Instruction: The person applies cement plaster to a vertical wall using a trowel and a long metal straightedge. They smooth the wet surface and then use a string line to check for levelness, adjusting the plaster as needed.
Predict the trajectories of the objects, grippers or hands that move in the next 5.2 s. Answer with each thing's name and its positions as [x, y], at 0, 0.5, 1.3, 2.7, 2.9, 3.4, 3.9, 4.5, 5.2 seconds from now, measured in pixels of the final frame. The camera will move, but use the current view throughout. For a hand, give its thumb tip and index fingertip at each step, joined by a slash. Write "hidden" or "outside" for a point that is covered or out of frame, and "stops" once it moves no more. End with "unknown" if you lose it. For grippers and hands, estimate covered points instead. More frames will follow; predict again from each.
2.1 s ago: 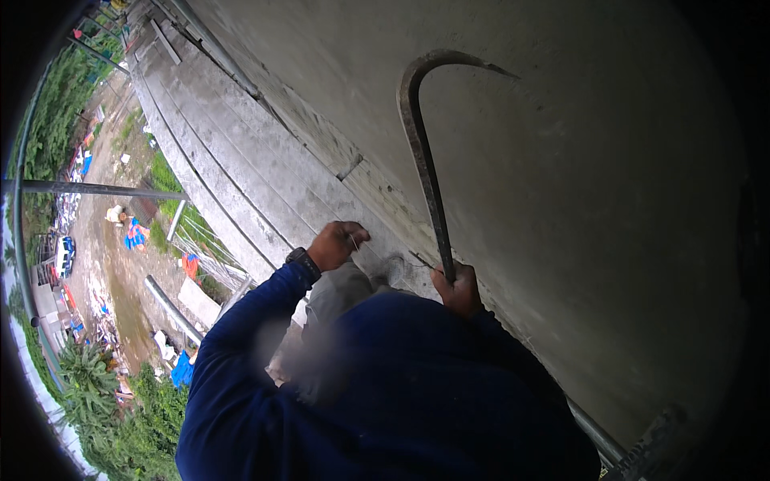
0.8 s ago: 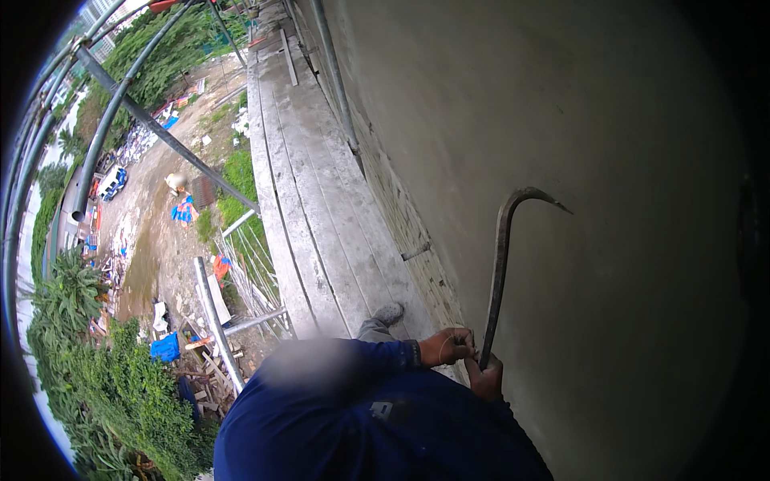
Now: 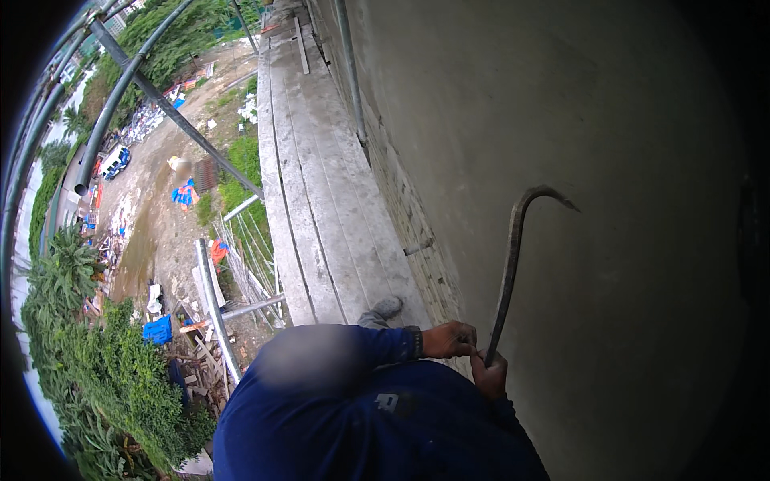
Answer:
dark steel crowbar: [502, 313] [501, 310] [490, 316] [491, 310] [475, 306] [425, 314] [393, 297] [388, 273] [375, 259]
thin pale wire: [469, 346] [471, 349] [422, 328] hidden [452, 339] hidden hidden [353, 263] [341, 256]
left hand: [472, 351]/[468, 349] [474, 351]/[471, 350] [425, 302]/[437, 313] [411, 323]/[419, 321] [449, 336]/[455, 339] [389, 251]/[392, 247] [390, 172]/[395, 173] [359, 276]/[360, 278] [341, 269]/[344, 267]
right hand: [476, 354]/[478, 368] [472, 359]/[475, 369] [468, 360]/[473, 369] [470, 352]/[474, 364] [461, 348]/[462, 354] [433, 354]/[440, 353] [403, 345]/[409, 345] [389, 298]/[394, 299] [377, 273]/[380, 272]

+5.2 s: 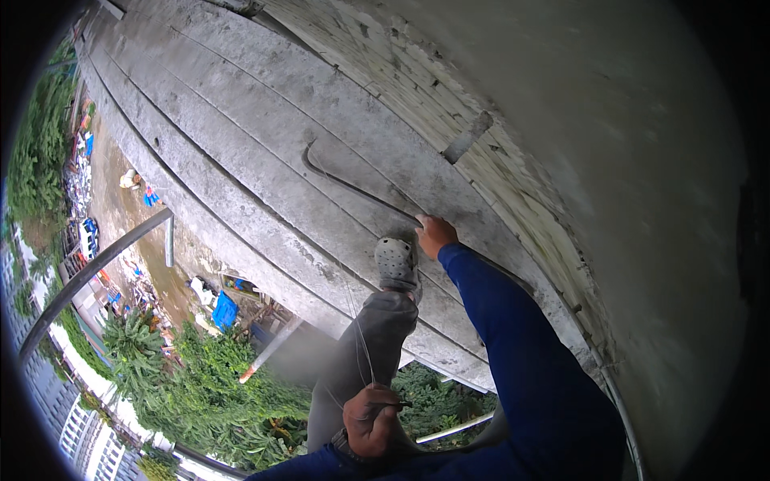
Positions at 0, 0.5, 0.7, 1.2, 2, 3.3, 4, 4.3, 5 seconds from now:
dark steel crowbar: [407, 216] [424, 239] [419, 235] [362, 188] [354, 253] stops
thin pale wire: [363, 355] [352, 387] [349, 389] [365, 357] [501, 432] hidden hidden hidden hidden
left hand: [389, 406]/[394, 401] [395, 442]/[394, 435] [392, 445]/[391, 438] [408, 443]/[411, 434] [514, 430]/[519, 426] outside unknown
right hand: [419, 229]/[420, 218] [446, 253]/[442, 241] [435, 246]/[432, 234] [384, 210]/[381, 192] [524, 446]/[513, 433] unknown

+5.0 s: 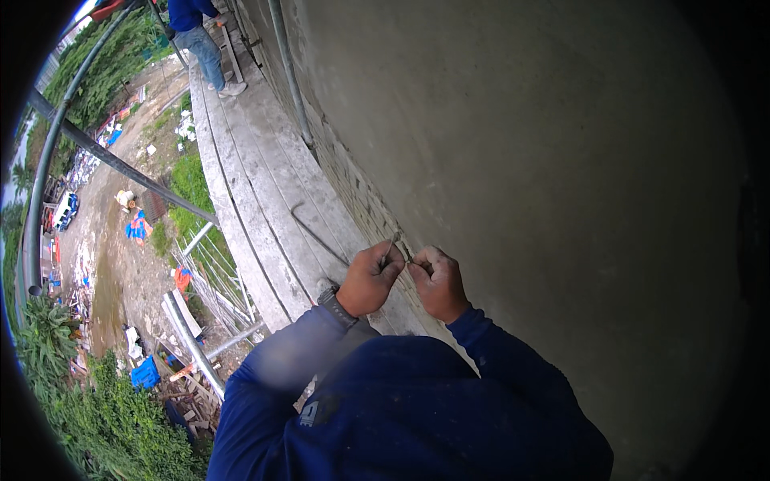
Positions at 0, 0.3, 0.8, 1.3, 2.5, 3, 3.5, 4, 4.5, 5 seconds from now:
thin pale wire: [407, 260] [405, 254] [396, 235] [392, 252] [397, 252] [386, 227] [341, 197] [320, 146] [313, 103] [336, 91]
metal nail: [410, 256] [411, 256] [407, 249] [397, 246] [403, 246] [397, 241] [363, 188] [331, 140] [324, 96] [342, 83]
left hand: [398, 265]/[397, 264] [396, 257]/[396, 257] [397, 257]/[395, 257] [386, 254]/[383, 255] [392, 252]/[392, 253] [386, 244]/[384, 246] [313, 202]/[315, 197] [307, 150]/[309, 146] [312, 109]/[308, 101] [331, 90]/[329, 86]
right hand: [414, 263]/[418, 268] [412, 265]/[416, 272] [407, 260]/[416, 263] [396, 260]/[401, 259] [405, 255]/[403, 263] [402, 244]/[400, 261] [369, 194]/[366, 204] [333, 137]/[329, 148] [330, 96]/[320, 106] [348, 86]/[339, 93]

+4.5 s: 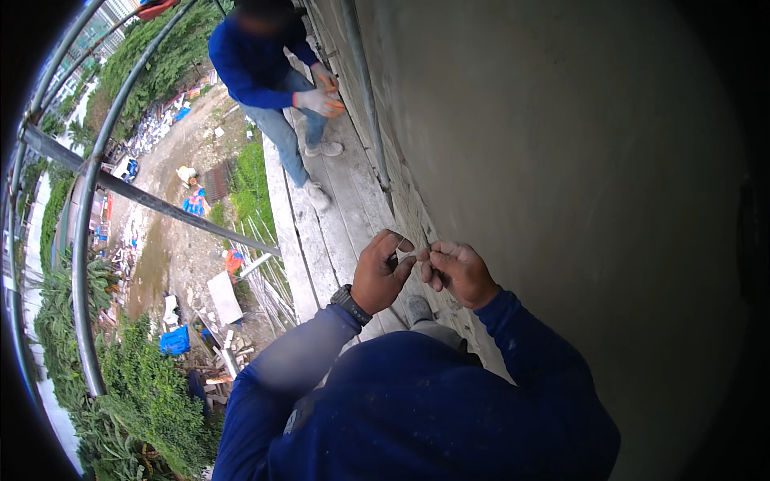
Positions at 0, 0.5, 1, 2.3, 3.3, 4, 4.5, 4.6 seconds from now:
thin pale wire: [413, 254] [441, 236] [434, 244] [422, 262] [432, 250] [429, 257] [414, 258] [413, 259]
metal nail: [427, 247] [449, 224] [441, 231] [426, 250] [437, 245] [432, 245] [417, 251] [415, 251]
left hand: [410, 259]/[407, 250] [435, 231]/[433, 226] [426, 243]/[428, 238] [413, 267]/[414, 266] [423, 246]/[422, 250] [422, 254]/[423, 256] [411, 257]/[410, 261] [408, 257]/[408, 260]
right hand: [434, 252]/[421, 258] [456, 232]/[443, 238] [447, 241]/[439, 248] [433, 260]/[431, 270] [441, 254]/[440, 258] [436, 252]/[433, 261] [420, 258]/[423, 264] [418, 260]/[419, 267]

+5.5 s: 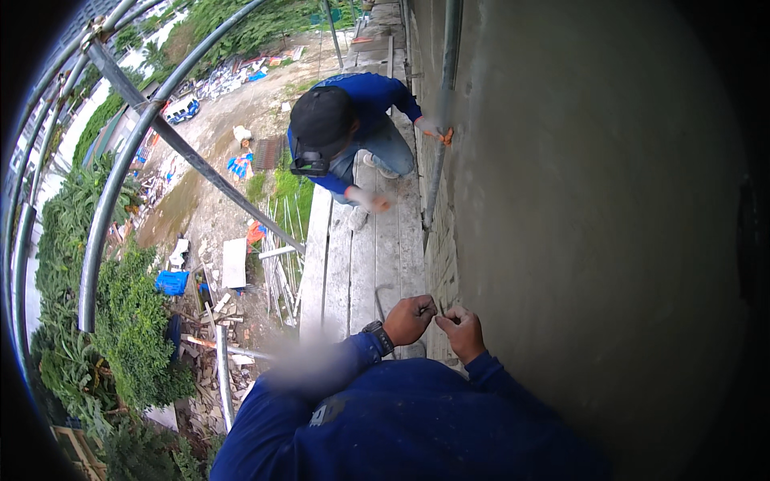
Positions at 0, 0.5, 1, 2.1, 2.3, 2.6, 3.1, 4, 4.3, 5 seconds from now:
thin pale wire: [434, 314] [451, 312] [484, 319] [488, 313] [489, 313] [489, 313] [490, 311] [484, 316] stops
metal nail: [442, 310] [458, 307] [490, 326] [493, 309] [494, 310] [495, 307] [495, 305] [484, 309] stops
left hand: [432, 310]/[431, 311] [447, 309]/[445, 311] [480, 321]/[477, 320] [488, 309]/[486, 310] [490, 307]/[486, 309] [491, 305]/[490, 307] [492, 308]/[490, 310] [484, 316]/[483, 317] [483, 305]/[482, 306] [481, 312]/[479, 312]
right hand: [441, 316]/[443, 321] [458, 315]/[453, 321] [484, 324]/[483, 328] [490, 319]/[487, 322] [491, 318]/[489, 321] [493, 315]/[487, 319] [493, 315]/[490, 320] [485, 324]/[476, 324] stops

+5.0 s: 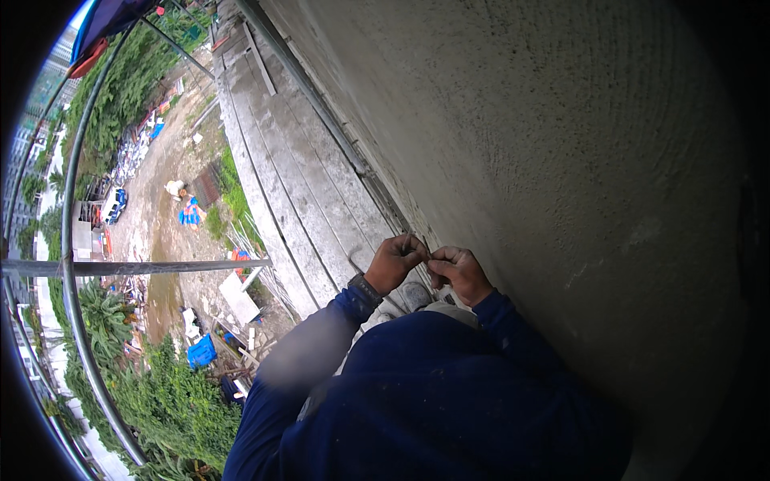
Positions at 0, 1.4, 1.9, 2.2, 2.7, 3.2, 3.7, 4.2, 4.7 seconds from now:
thin pale wire: [427, 256] [428, 255] [431, 257] [430, 254] [427, 252] [418, 245] [428, 269] [421, 275] [420, 286]
metal nail: [427, 249] [432, 248] [432, 253] [432, 251] [430, 251] [426, 255] [440, 239] [443, 237] [437, 246]
left hand: [424, 253]/[424, 254] [422, 252]/[420, 254] [424, 250]/[421, 253] [424, 249]/[421, 251] [420, 242]/[417, 246] [406, 228]/[406, 231] [415, 277]/[416, 279] [417, 281]/[416, 285] [403, 281]/[403, 286]
right hand: [432, 262]/[429, 265] [431, 261]/[435, 264] [434, 262]/[441, 264] [433, 260]/[437, 267] [436, 257]/[435, 265] [434, 264]/[436, 268] [442, 254]/[439, 256] [447, 251]/[446, 255] [444, 257]/[449, 269]

